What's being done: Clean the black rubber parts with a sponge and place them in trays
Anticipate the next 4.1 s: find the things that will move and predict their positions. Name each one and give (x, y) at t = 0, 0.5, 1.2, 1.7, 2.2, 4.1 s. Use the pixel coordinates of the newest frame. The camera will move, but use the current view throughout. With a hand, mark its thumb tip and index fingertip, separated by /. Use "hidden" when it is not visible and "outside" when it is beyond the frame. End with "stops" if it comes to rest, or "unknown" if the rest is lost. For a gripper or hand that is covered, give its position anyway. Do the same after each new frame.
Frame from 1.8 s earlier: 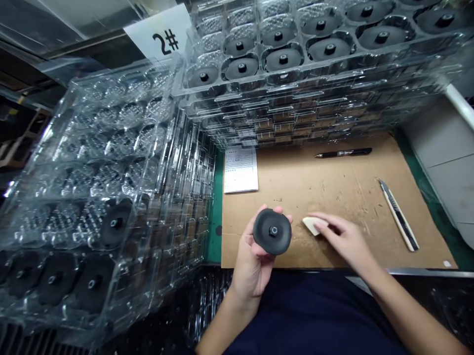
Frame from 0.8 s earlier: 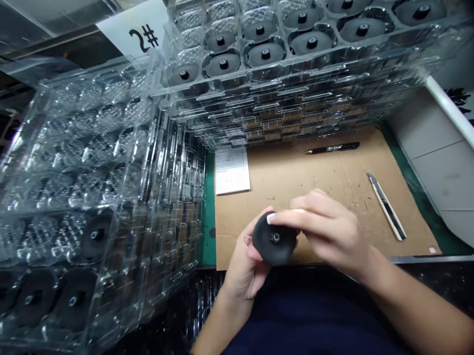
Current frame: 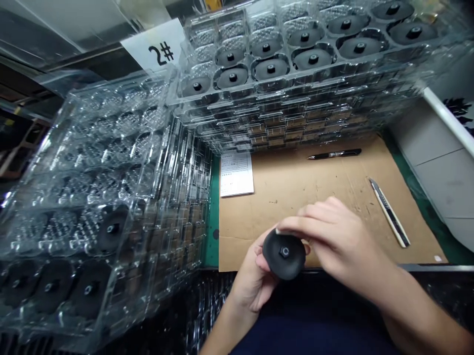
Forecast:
black rubber disc part: (284, 253) (277, 262) (265, 231) (274, 237) hidden (280, 249)
cream wedge sponge: (279, 231) (253, 238) (267, 255) (268, 214) (273, 206) (269, 221)
left hand: (276, 250)/(289, 227) (272, 244)/(282, 227) (267, 237)/(264, 213) (265, 249)/(264, 213) unknown
right hand: (293, 236)/(271, 236) (285, 241)/(263, 242) (274, 254)/(254, 242) (294, 235)/(275, 225) (291, 217)/(273, 215) (277, 223)/(263, 218)

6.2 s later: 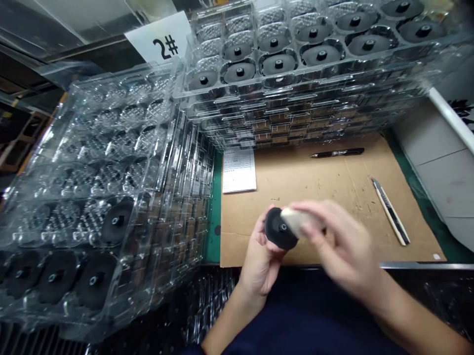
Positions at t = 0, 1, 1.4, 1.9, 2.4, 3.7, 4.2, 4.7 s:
black rubber disc part: (281, 229) (283, 234) (284, 236) (287, 233) (285, 224) (277, 220) (287, 224) (292, 226)
cream wedge sponge: (296, 220) (265, 242) (301, 215) (308, 212) stops
utility knife: (390, 211) (390, 211) (390, 211) (389, 203) (347, 230) (331, 256) (332, 230) (338, 230)
right hand: (307, 229)/(295, 213) (285, 238)/(267, 236) (306, 210)/(297, 205) (376, 199)/(389, 187) (336, 229)/(330, 218) (322, 257)/(309, 246) (310, 231)/(305, 234) (312, 231)/(309, 237)

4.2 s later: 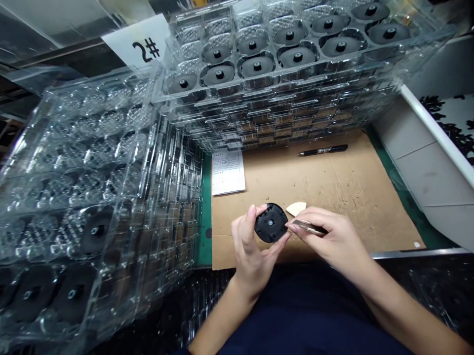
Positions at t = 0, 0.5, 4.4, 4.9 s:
black rubber disc part: (271, 223) (275, 225) hidden (272, 233)
utility knife: (310, 227) (316, 226) (345, 202) (345, 202)
left hand: (284, 234)/(252, 209) (288, 238)/(258, 213) (284, 257)/(287, 244) (266, 248)/(266, 215)

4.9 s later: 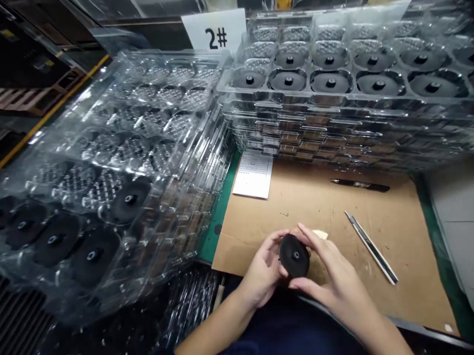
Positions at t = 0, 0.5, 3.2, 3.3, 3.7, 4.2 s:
black rubber disc part: (294, 256) (284, 229) hidden (325, 286) (314, 270) (312, 262)
cream wedge sponge: (320, 235) (314, 238) (320, 290) (316, 247) (328, 254) (336, 261)
left hand: (288, 272)/(288, 233) (276, 233)/(279, 216) unknown
right hand: (292, 280)/(299, 229) (312, 248)/(310, 228) (350, 296)/(320, 282) (342, 262)/(322, 248) (325, 259)/(322, 243) (348, 275)/(339, 252)

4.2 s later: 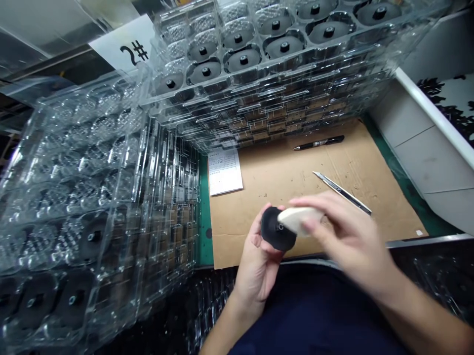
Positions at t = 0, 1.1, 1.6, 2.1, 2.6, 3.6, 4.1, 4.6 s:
black rubber disc part: (278, 229) (294, 256) (282, 251) (279, 255) (276, 260) (268, 250) (275, 254) hidden
cream wedge sponge: (298, 219) hidden (305, 220) (262, 264) (304, 231) (268, 276) (265, 217) (268, 212)
left hand: (270, 238)/(269, 208) (276, 257)/(293, 226) (257, 259)/(281, 224) unknown
right hand: (306, 227)/(294, 211) (305, 233)/(283, 235) (312, 223)/(301, 216) (294, 257)/(270, 255) (326, 238)/(291, 230) (282, 286)/(258, 267) (291, 253)/(269, 239) (283, 222)/(267, 213)

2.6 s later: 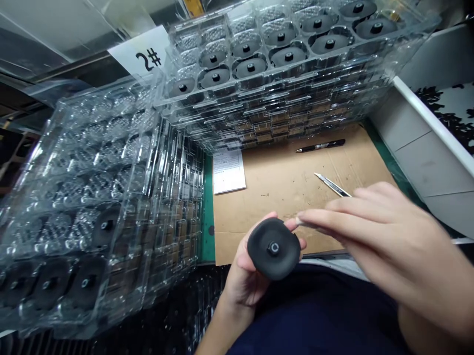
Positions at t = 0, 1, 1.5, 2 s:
black rubber disc part: (274, 248) (267, 238) (274, 244) hidden
cream wedge sponge: (301, 221) (266, 259) (265, 209) (268, 206)
left hand: (252, 255)/(276, 213) (264, 266)/(259, 209) (270, 256)/(269, 211) unknown
right hand: (321, 228)/(289, 220) (279, 270)/(257, 251) (289, 241)/(269, 228) (282, 214)/(267, 207)

